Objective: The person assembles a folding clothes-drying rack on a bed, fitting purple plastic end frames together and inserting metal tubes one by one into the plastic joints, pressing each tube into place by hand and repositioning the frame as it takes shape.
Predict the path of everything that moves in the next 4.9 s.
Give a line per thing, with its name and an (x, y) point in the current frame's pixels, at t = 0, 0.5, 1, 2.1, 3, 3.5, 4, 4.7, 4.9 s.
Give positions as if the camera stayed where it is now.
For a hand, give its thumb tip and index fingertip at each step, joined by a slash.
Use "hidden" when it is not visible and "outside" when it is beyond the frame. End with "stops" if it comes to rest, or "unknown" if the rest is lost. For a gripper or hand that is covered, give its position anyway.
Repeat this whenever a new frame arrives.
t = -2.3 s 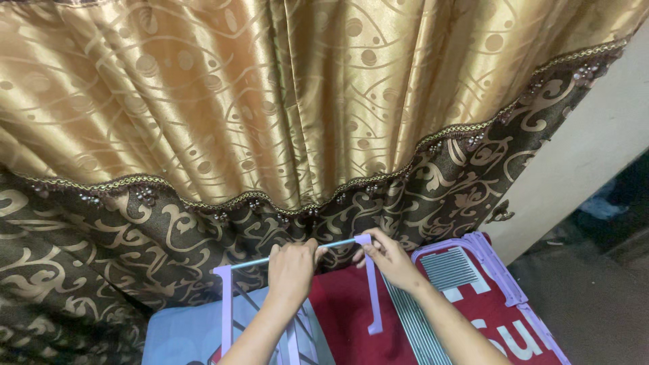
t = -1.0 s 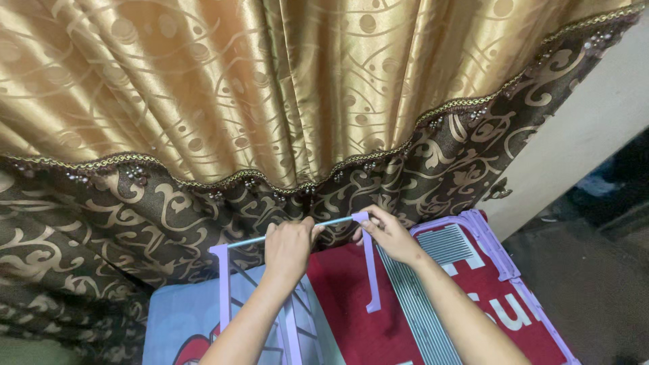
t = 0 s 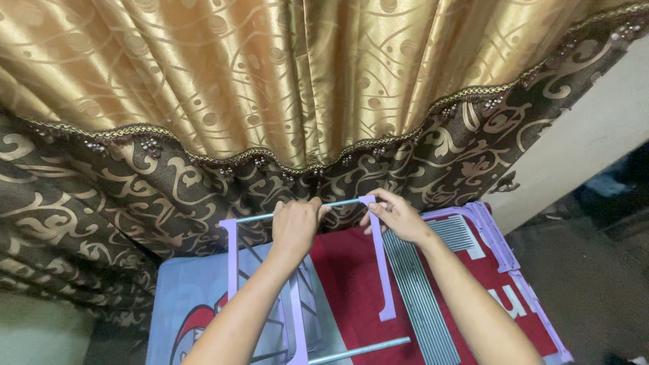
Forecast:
purple plastic side bar: (382, 261) (383, 262) (380, 254) (374, 232) (397, 236) (419, 214) (395, 258) (416, 293) (473, 291)
left hand: (330, 208)/(314, 213) (332, 208)/(316, 213) (332, 208)/(316, 213) (334, 208)/(318, 213) (336, 207)/(321, 194) (373, 270)/(371, 252) (314, 283)/(332, 274) (347, 262)/(330, 237) (433, 254)/(409, 225)
right hand: (371, 207)/(365, 203) (374, 207)/(367, 203) (373, 206)/(367, 201) (373, 206)/(368, 198) (415, 194)/(406, 186) (463, 167)/(459, 167) (471, 218)/(457, 218) (511, 348)/(512, 330) outside/(556, 358)

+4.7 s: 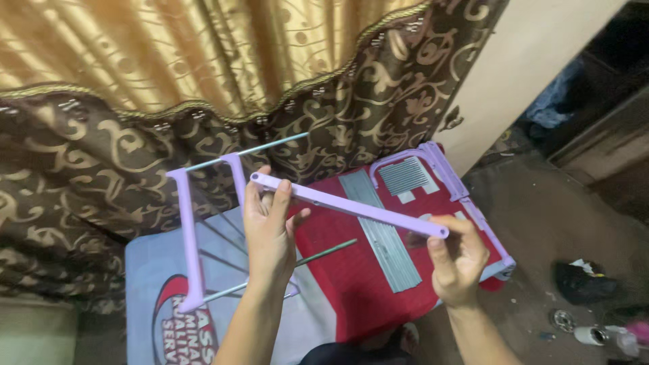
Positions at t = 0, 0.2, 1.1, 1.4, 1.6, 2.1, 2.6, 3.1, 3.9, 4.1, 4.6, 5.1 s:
purple plastic side bar: (350, 206) (401, 197) (446, 217) (460, 224) (464, 229) (489, 238) (488, 238) (487, 236) (486, 236) (486, 237) (488, 237) (486, 229)
left hand: (283, 187)/(268, 171) (361, 168)/(341, 149) (462, 219)/(446, 203) (469, 224)/(454, 208) (471, 230)/(458, 218) (490, 240)/(478, 235) (488, 242)/(478, 237) (487, 240)/(478, 236) (486, 241)/(477, 240) (486, 240)/(477, 240) (485, 240)/(476, 240) (481, 239)/(470, 236)
right hand: (432, 236)/(434, 222) (458, 254)/(472, 240) (467, 262)/(457, 256) (476, 259)/(473, 249) (479, 260)/(476, 251) (501, 254)/(500, 245) (495, 243)/(496, 237) (495, 241)/(496, 235) (494, 243)/(494, 234) (494, 245)/(493, 235) (494, 241)/(493, 231) (500, 236)/(500, 227)

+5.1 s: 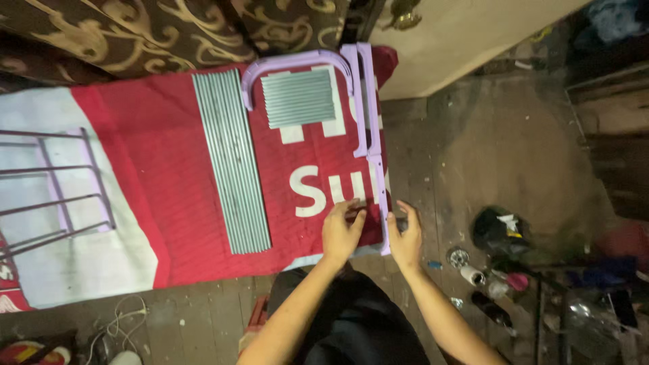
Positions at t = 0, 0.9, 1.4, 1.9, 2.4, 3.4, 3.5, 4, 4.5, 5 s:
partly assembled purple and metal rack: (46, 193) (46, 193) (46, 193) (46, 193) (46, 193) (38, 145) (35, 146) (25, 151) (1, 155) outside
left hand: (363, 212)/(356, 201) (176, 244)/(122, 202) (92, 303)/(4, 270) outside outside outside outside outside outside outside
right hand: (390, 212)/(399, 199) (199, 244)/(213, 206) (112, 281)/(121, 231) outside outside outside outside outside/(4, 320) outside outside/(31, 307)

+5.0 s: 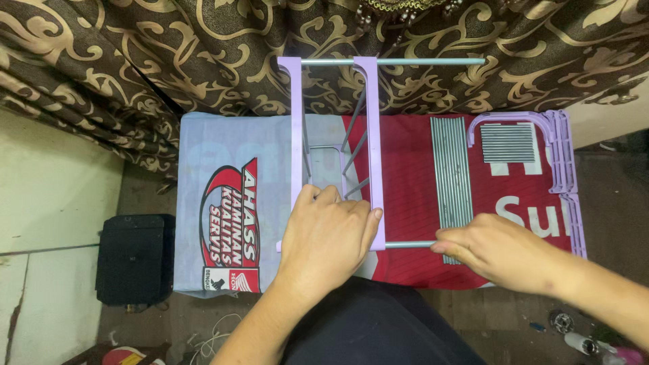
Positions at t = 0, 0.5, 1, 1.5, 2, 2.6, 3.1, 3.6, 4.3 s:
short metal tube: (432, 244) (433, 248) (435, 246) (436, 245) (437, 250) (439, 251) (450, 251) (470, 266) (522, 238)
left hand: (379, 211)/(357, 225) (382, 214)/(360, 226) (383, 214)/(360, 225) (381, 213)/(358, 225) (385, 215)/(363, 227) (384, 214)/(362, 226) (386, 215)/(367, 214) (423, 270)/(421, 257) (449, 244)/(438, 233)
right hand: (437, 249)/(452, 255) (441, 253)/(444, 257) (435, 252)/(470, 247) (442, 252)/(460, 252) (440, 250)/(472, 262) (441, 262)/(475, 257) (455, 259)/(469, 262) (470, 276)/(493, 270) (598, 244)/(607, 232)

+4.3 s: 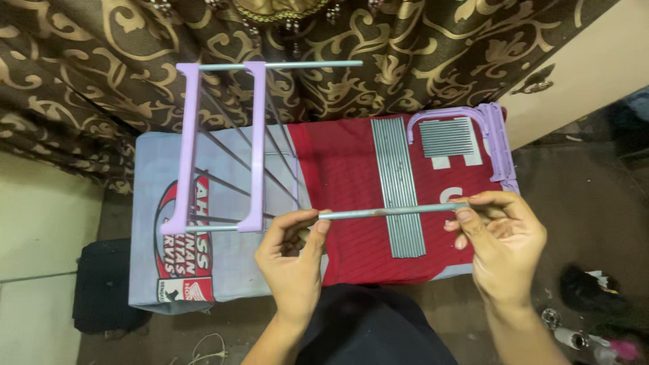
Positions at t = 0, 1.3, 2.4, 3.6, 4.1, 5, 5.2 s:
short metal tube: (393, 211) (479, 192) (455, 165) (451, 161) (452, 160) stops
left hand: (325, 221)/(315, 212) (430, 218)/(424, 190) (441, 180)/(419, 166) (437, 176)/(418, 163) (439, 175)/(418, 163) (438, 187)/(424, 163) (427, 195)/(411, 168)
right hand: (464, 210)/(473, 199) (531, 215)/(531, 199) (480, 168)/(477, 159) (473, 159)/(472, 151) (473, 158)/(472, 150) (478, 177)/(487, 155) (471, 185)/(483, 159)

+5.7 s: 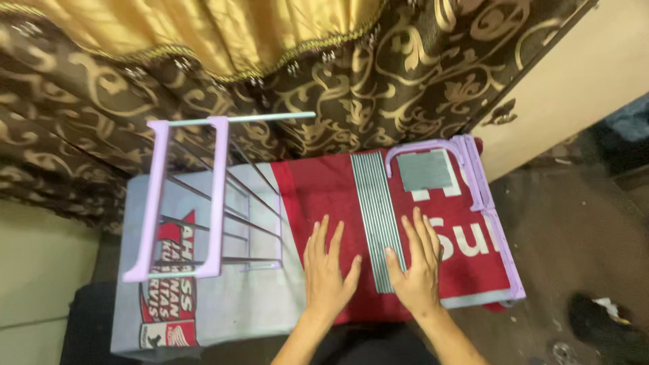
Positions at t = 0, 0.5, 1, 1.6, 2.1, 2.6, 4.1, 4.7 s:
partly assembled purple and metal rack: (203, 205) (203, 205) (203, 205) (226, 220) (246, 268) (244, 264) (249, 271) (249, 272)
short metal tube: (271, 117) (271, 117) (271, 117) (271, 117) (292, 188) (304, 196) (306, 200) (310, 201)
left hand: (357, 258)/(339, 223) (354, 270)/(329, 232) (256, 269)/(217, 231) (236, 304)/(228, 260) (221, 364)/(233, 310) (244, 223)/(233, 189) (249, 221)/(227, 205) (252, 223)/(231, 205)
right hand: (389, 250)/(406, 219) (378, 239)/(393, 204) (341, 231)/(350, 195) (303, 169)/(312, 142) (292, 190)/(292, 181) (300, 192)/(305, 209) (294, 206)/(315, 198) (299, 207)/(323, 206)

